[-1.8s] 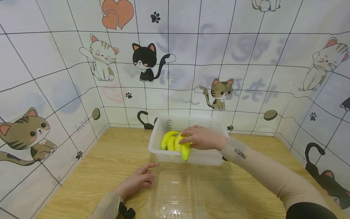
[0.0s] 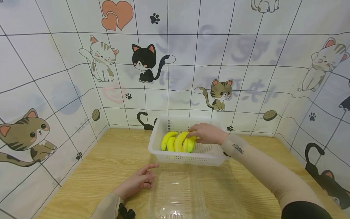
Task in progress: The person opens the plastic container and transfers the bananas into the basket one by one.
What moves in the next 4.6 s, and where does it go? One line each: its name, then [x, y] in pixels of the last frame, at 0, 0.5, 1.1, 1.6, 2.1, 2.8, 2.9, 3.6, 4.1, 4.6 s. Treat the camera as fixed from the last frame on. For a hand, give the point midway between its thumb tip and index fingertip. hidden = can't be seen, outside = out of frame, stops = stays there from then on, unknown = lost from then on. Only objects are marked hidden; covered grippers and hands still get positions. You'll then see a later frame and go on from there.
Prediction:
yellow banana: [191, 142] [193, 142] [191, 142] [193, 144] [195, 146] [197, 146] [197, 146] [201, 143] stops
right hand: [193, 141] [195, 140] [193, 140] [195, 143] [196, 146] [198, 146] [198, 146] [200, 138] [209, 135] [219, 134]

